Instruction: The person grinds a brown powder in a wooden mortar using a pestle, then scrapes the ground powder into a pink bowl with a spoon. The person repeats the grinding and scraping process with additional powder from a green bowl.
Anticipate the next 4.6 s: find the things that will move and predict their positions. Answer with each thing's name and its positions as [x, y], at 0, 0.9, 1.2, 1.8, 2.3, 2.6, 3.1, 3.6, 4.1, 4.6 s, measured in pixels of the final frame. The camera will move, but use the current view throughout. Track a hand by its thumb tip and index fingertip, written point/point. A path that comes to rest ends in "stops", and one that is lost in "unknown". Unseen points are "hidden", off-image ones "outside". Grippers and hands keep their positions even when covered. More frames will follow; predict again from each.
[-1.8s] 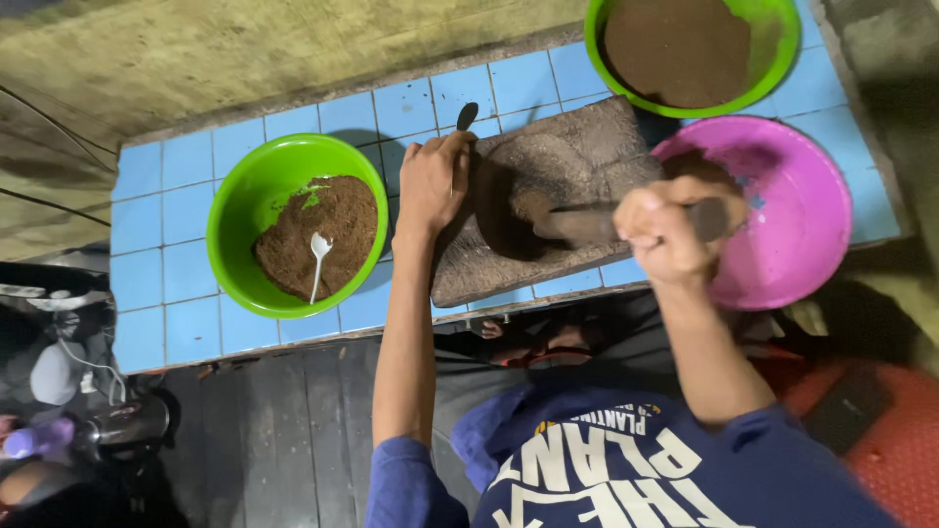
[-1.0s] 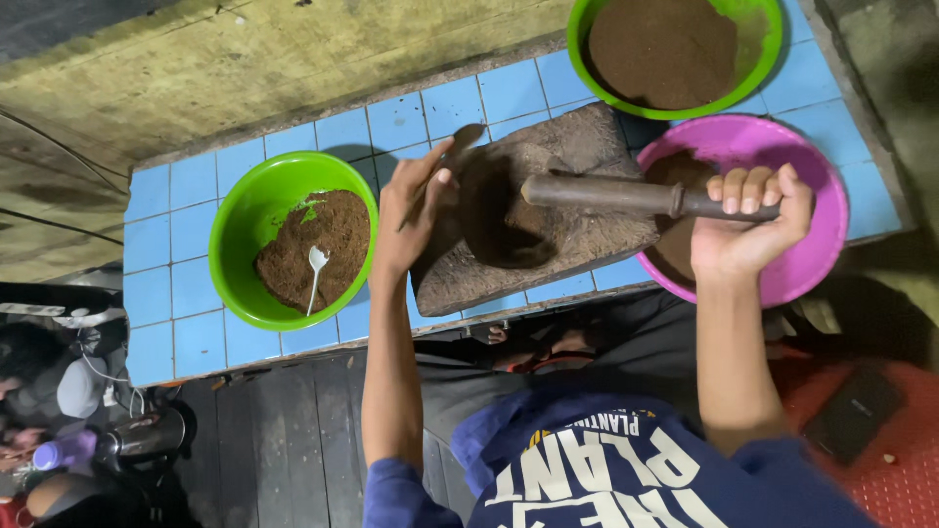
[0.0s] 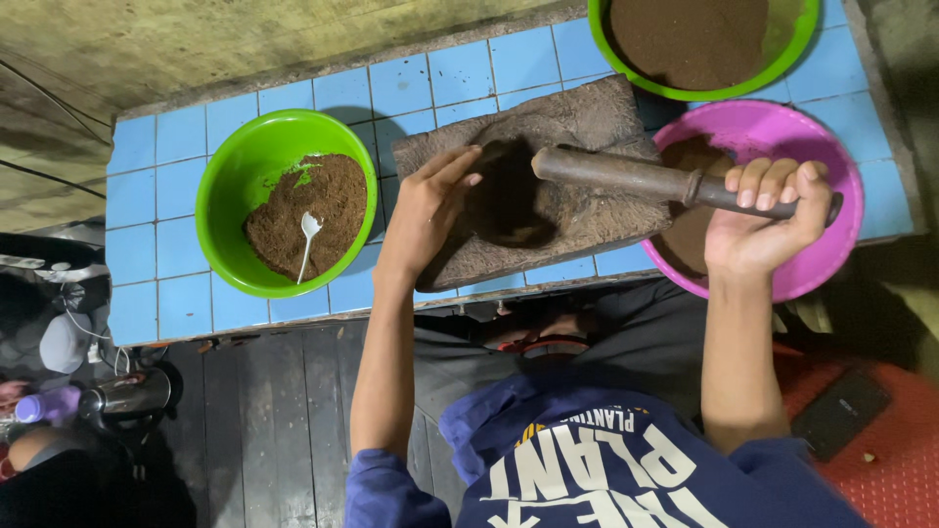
metal spoon: [461, 179] [491, 200] [488, 200] [486, 196] [482, 193] [481, 189] [485, 181] [499, 211] [493, 198] [489, 195]
left hand: [476, 176]/[481, 153] [496, 207]/[516, 175] [499, 204]/[514, 174] [504, 190]/[514, 169] [493, 189]/[504, 174] [490, 186]/[505, 175] [489, 187]/[505, 158] [471, 223]/[512, 175] [498, 192]/[506, 166] [499, 191]/[508, 175]

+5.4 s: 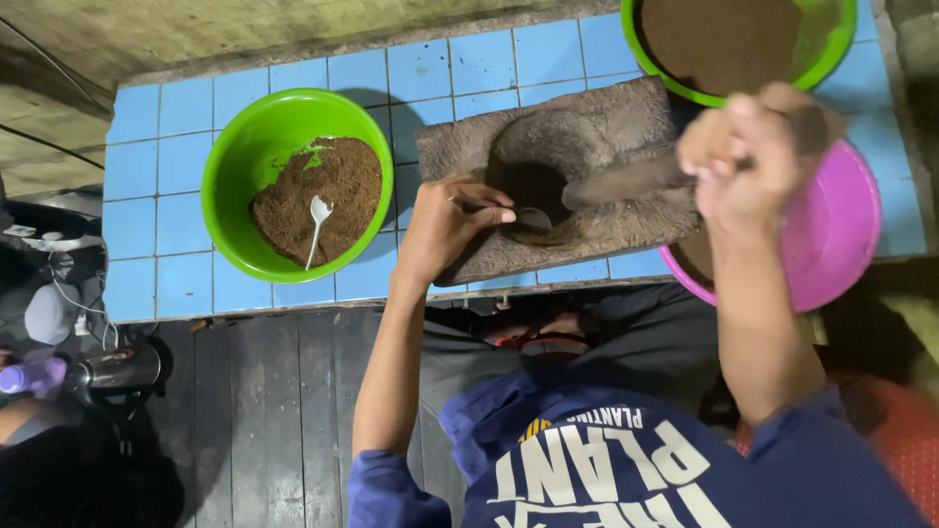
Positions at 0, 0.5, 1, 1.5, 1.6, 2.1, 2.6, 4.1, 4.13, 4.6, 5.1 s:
wooden pestle: [671, 169] [610, 150] [623, 174] [624, 194] [619, 203] [686, 193] [687, 191] [837, 150] [836, 155] [775, 157] [733, 173]
metal spoon: [496, 211] [476, 177] [474, 179] [474, 176] [474, 177] [497, 207] [491, 189] [474, 215] [474, 217] [466, 195] [462, 190]
left hand: [515, 217]/[511, 206] [486, 174]/[477, 192] [482, 174]/[466, 200] [477, 174]/[481, 172] [481, 177]/[486, 177] [503, 205]/[518, 199] [493, 187]/[506, 178] [463, 213]/[497, 231] [464, 213]/[497, 231] [453, 179]/[492, 204] [444, 173]/[477, 193]
right hand: [739, 110]/[740, 158] [619, 75]/[639, 113] [652, 126]/[652, 165] [676, 165]/[675, 174] [664, 176]/[669, 209] [861, 159]/[820, 203] [884, 174]/[825, 226] outside outside outside/[870, 192] [834, 190]/[781, 206]

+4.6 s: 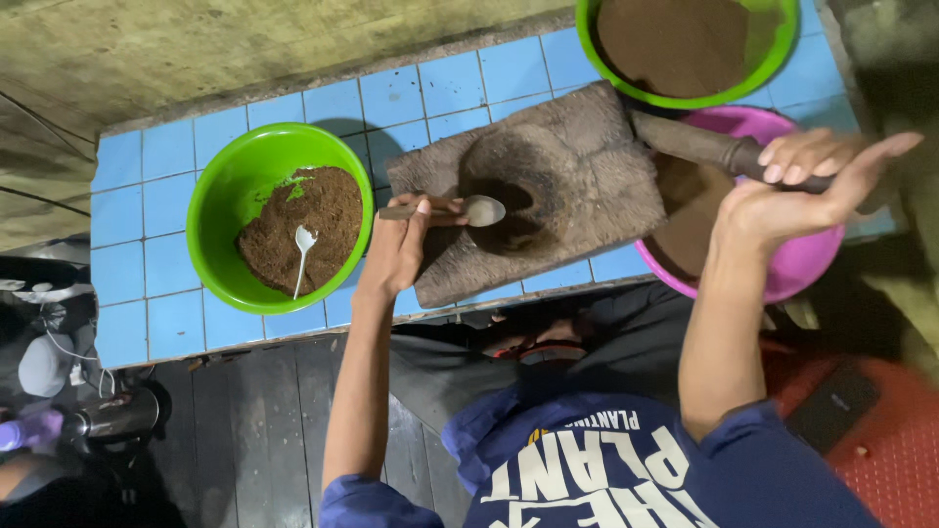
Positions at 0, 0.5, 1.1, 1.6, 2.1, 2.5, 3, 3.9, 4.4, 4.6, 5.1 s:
wooden pestle: [729, 153] [694, 160] [691, 172] [669, 77] [679, 87] [672, 145] [650, 187] [598, 227] [610, 220] [607, 220] [619, 222]
wooden block mortar: [524, 194] [523, 189] [523, 184] [507, 159] stops
left hand: [425, 199]/[467, 219] [417, 194]/[452, 210] [415, 204]/[457, 216] [420, 209]/[461, 210] [419, 206]/[449, 205] [415, 209]/[445, 205] [412, 209]/[448, 203] [415, 210]/[448, 204] [416, 209]/[450, 203] [417, 210]/[450, 202] [431, 200]/[453, 216]
right hand: [893, 154]/[821, 178] [788, 178]/[742, 198] [753, 185]/[717, 208] [724, 60]/[689, 93] [731, 45]/[704, 69] [727, 101]/[698, 136] [655, 196]/[653, 211] [600, 273]/[590, 275] [588, 278]/[596, 270] [580, 278]/[584, 267] [593, 205]/[593, 204]

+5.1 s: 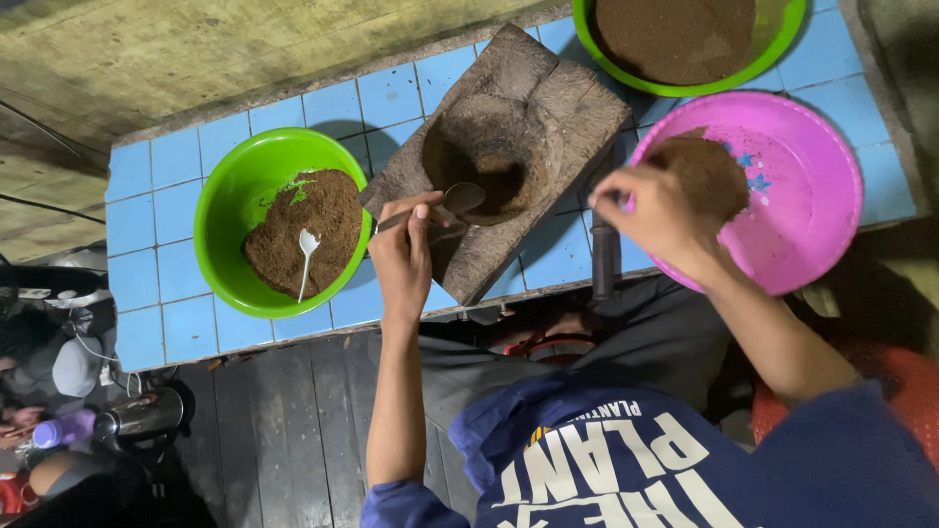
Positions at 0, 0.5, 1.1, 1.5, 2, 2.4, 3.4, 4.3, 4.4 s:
metal spoon: [431, 210] [480, 144] [532, 102] [540, 81] [540, 71] [560, 74] [602, 83] [595, 85] [611, 91]
wooden block mortar: [494, 161] [494, 161] [494, 161] [493, 165] [534, 168] [550, 167] [581, 167] stops
left hand: [421, 204]/[446, 219] [494, 136]/[479, 158] [410, 134]/[398, 113] [397, 172]/[399, 197] [466, 238]/[456, 222] [501, 245]/[462, 204] [535, 294]/[483, 227] [523, 289]/[473, 225] [530, 290]/[477, 221]
right hand: [590, 202]/[590, 201] [536, 116]/[524, 94] [561, 84]/[546, 83] [591, 68]/[564, 106] [583, 28]/[555, 49] [608, 28]/[581, 49] [658, 47]/[624, 63] [649, 55]/[619, 70] [669, 66]/[637, 78]

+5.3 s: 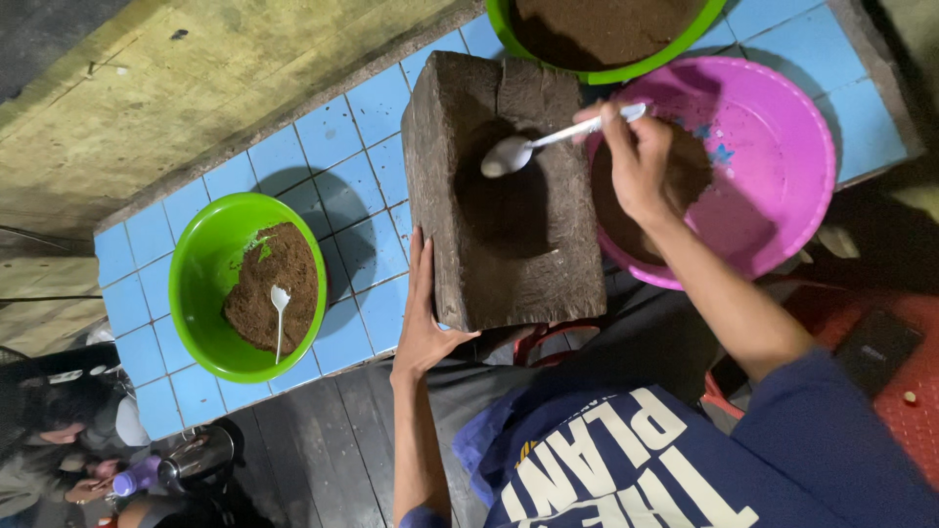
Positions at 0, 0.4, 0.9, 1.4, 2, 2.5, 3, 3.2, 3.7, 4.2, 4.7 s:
metal spoon: [560, 135] [535, 164] [531, 166] [539, 183] [558, 149] [556, 204] [558, 209] [567, 191] [687, 157] [727, 162] [655, 172]
wooden block mortar: [505, 194] [505, 187] [508, 182] [506, 177] [504, 175] [497, 173] [496, 171] [497, 171] [501, 170] stops
left hand: [484, 334]/[431, 239] [502, 320]/[499, 285] [499, 309]/[494, 288] [497, 307]/[500, 261] [495, 305]/[498, 259] [495, 303]/[499, 259] [497, 304]/[480, 228] [497, 304]/[458, 216] [491, 296]/[453, 213] [495, 296]/[464, 214] [495, 296]/[463, 214]
right hand: [607, 107]/[579, 115] [552, 166]/[544, 159] [551, 170]/[545, 167] [544, 189]/[543, 186] [573, 162]/[560, 158] [571, 202]/[563, 200] [587, 200]/[579, 189] [599, 183]/[591, 174] [743, 160]/[737, 156] [763, 175]/[755, 159] [705, 187]/[699, 196]

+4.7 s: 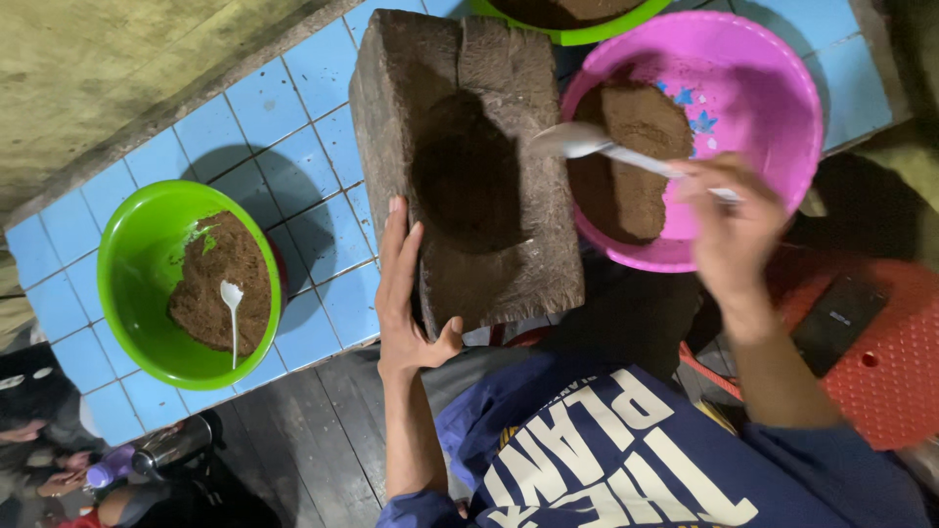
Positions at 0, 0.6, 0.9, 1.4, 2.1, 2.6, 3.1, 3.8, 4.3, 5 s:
metal spoon: [634, 158] [501, 172] [503, 205] [537, 214] [504, 201] [497, 180] [490, 158] [547, 129] [524, 143] [523, 205]
wooden block mortar: [468, 170] [458, 174] [459, 177] [453, 176] [456, 180] [454, 177] [453, 178] [449, 178] [441, 179] [439, 177]
right hand: [687, 175]/[681, 186] [518, 183]/[505, 172] [526, 202]/[519, 203] [565, 193]/[563, 206] [517, 200]/[512, 197] [495, 203]/[495, 201] [510, 171]/[506, 166] [562, 145]/[566, 141] [550, 148]/[545, 142] [547, 183]/[540, 193]

